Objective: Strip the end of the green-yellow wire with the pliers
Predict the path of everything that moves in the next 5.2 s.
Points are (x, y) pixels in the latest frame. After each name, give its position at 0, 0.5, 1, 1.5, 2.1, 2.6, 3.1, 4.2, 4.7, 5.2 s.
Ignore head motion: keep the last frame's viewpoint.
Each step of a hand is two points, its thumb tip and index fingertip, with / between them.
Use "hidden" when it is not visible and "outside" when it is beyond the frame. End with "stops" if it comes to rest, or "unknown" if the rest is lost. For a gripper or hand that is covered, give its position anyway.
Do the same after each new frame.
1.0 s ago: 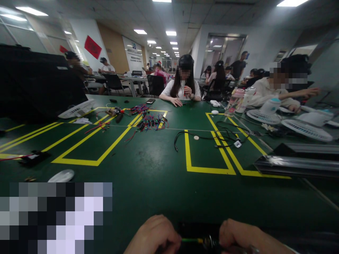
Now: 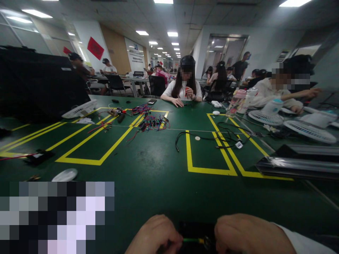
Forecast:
metal pliers: (229, 250) (239, 237) hidden hidden (231, 245) (231, 247) (230, 250) hidden (226, 249) (232, 245)
right hand: (225, 247)/outside (231, 241)/(228, 244) unknown

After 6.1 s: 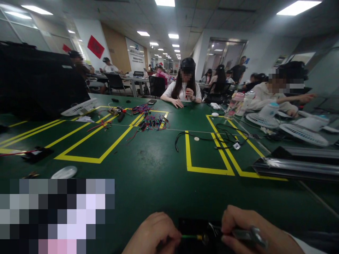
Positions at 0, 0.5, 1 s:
metal pliers: (237, 234) (232, 240) (227, 246)

